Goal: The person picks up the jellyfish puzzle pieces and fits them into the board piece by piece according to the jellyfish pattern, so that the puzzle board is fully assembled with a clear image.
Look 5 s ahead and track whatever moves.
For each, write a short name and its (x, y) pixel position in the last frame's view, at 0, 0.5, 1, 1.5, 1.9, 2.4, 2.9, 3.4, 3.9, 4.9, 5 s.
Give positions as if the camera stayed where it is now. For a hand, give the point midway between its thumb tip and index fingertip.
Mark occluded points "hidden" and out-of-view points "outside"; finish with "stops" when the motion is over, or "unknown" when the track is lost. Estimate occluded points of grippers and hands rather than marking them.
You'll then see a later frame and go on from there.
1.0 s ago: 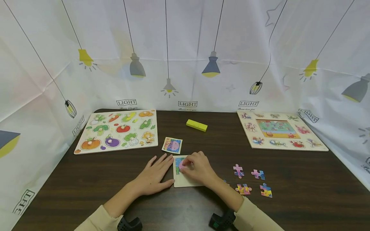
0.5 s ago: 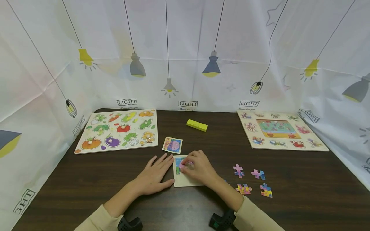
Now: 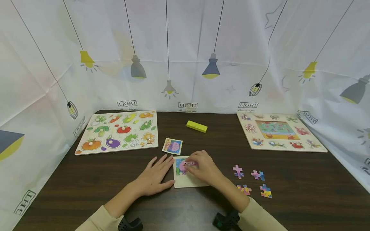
pink and purple jigsaw piece: (238, 171) (238, 171) (238, 171) (238, 170) (237, 170) (238, 168) (236, 167) (230, 165) (219, 164) (195, 168) (194, 168)
right hand: (192, 164) (208, 161) (228, 161) (240, 165) (240, 168) (240, 167) (241, 161) (235, 159) (225, 158) (201, 162) (200, 161)

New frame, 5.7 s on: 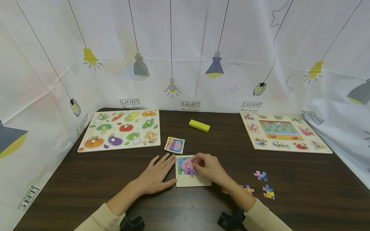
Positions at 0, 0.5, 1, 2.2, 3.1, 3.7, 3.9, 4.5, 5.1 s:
right hand: (198, 162) (197, 164) (196, 164) (206, 163) (233, 161) (259, 167) (264, 170) (264, 173) (264, 169)

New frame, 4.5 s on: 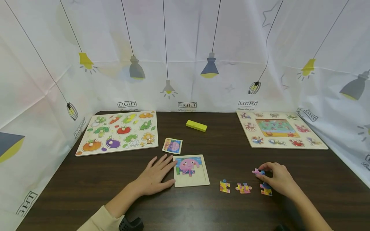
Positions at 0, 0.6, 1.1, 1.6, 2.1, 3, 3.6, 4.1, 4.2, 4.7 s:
pink and blue jigsaw piece: (259, 173) (257, 171) (248, 163) (233, 158) (219, 159) (199, 166) stops
right hand: (261, 171) (261, 166) (252, 156) (240, 153) (227, 154) (208, 162) (206, 162) (206, 163) stops

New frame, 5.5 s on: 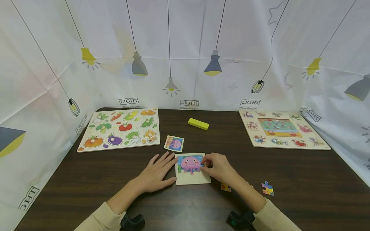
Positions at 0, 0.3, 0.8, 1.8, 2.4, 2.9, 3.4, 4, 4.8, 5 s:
yellow corner jigsaw piece with blue tab: (226, 187) (226, 187) (226, 187) (225, 183) (226, 182) (227, 181) (225, 180) (219, 173) (197, 170) (193, 171)
right hand: (207, 166) (205, 167) (212, 167) (225, 178) (229, 181) (229, 181) (227, 178) (222, 169) (202, 165) (198, 166)

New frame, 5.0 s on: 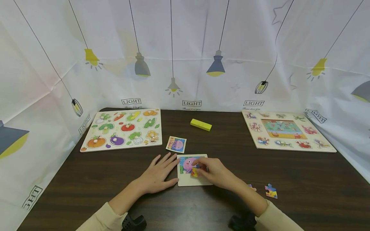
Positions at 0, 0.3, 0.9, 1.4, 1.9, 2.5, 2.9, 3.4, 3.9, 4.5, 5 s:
yellow corner jigsaw piece with blue tab: (195, 173) (189, 174) (184, 177) stops
right hand: (200, 167) (194, 169) (188, 172) (191, 172) (192, 172) (204, 171) (215, 173) (231, 176) (244, 182) (248, 185) (249, 186)

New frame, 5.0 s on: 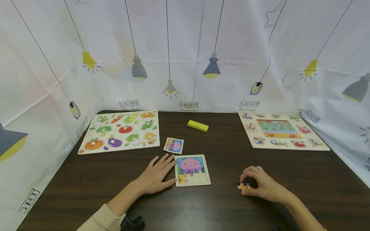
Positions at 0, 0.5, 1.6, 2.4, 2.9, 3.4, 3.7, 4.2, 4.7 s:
yellow and pink jigsaw piece: (245, 187) (241, 180) (216, 172) (195, 174) (190, 176) stops
right hand: (245, 185) (243, 177) (220, 168) (200, 171) (194, 172) (193, 172) (193, 173) (194, 173) (197, 175)

